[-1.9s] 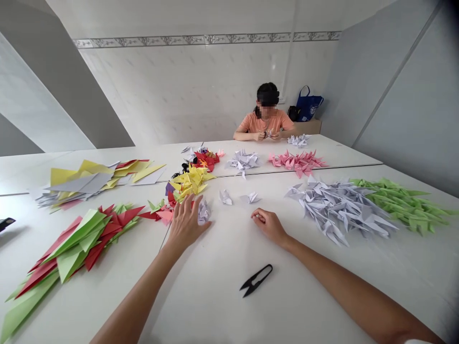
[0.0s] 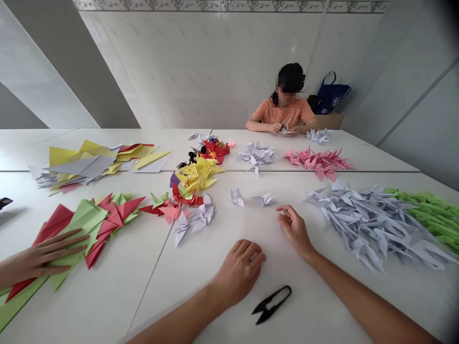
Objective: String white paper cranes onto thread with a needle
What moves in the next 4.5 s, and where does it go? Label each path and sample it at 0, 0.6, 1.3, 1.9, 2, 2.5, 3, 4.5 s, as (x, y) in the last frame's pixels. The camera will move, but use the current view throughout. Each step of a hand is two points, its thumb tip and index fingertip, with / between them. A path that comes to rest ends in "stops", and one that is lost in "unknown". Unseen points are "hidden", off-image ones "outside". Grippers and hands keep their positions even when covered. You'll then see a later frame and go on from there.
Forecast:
white paper crane: (266, 200) (268, 200) (259, 204) (257, 204) (257, 205) (251, 211) stops
left hand: (257, 261)/(264, 262) (257, 262)/(266, 263) (179, 231)/(176, 227) (180, 234)/(183, 233) (180, 234)/(184, 234) (181, 234)/(184, 223) (183, 235)/(189, 233) (176, 157)/(171, 153)
right hand: (278, 214)/(276, 214) (266, 195)/(269, 199) (266, 202)/(265, 201) (263, 204)/(265, 207) (262, 205)/(264, 208) (256, 215)/(260, 219) (256, 215)/(259, 219) (262, 202)/(261, 208)

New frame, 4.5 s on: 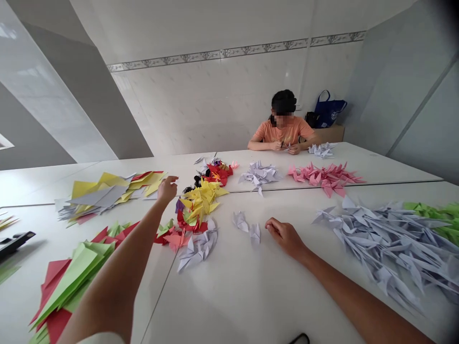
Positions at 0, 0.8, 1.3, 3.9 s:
bundle of black thread: (198, 180) (191, 177) (187, 175) (157, 128)
right hand: (269, 226)/(268, 233) (267, 223)/(268, 231) (268, 223)/(268, 230) (217, 159)/(213, 163)

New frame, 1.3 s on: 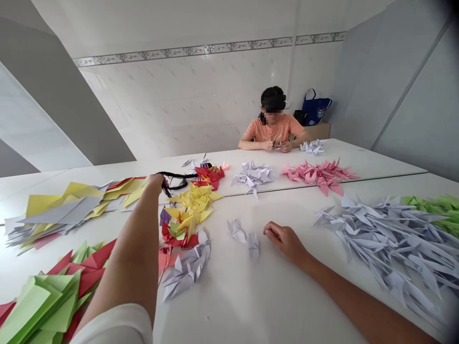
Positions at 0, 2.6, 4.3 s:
bundle of black thread: (172, 181) (107, 121) outside
right hand: (267, 231)/(268, 239) (205, 162)/(200, 167) (242, 236)/(238, 224)

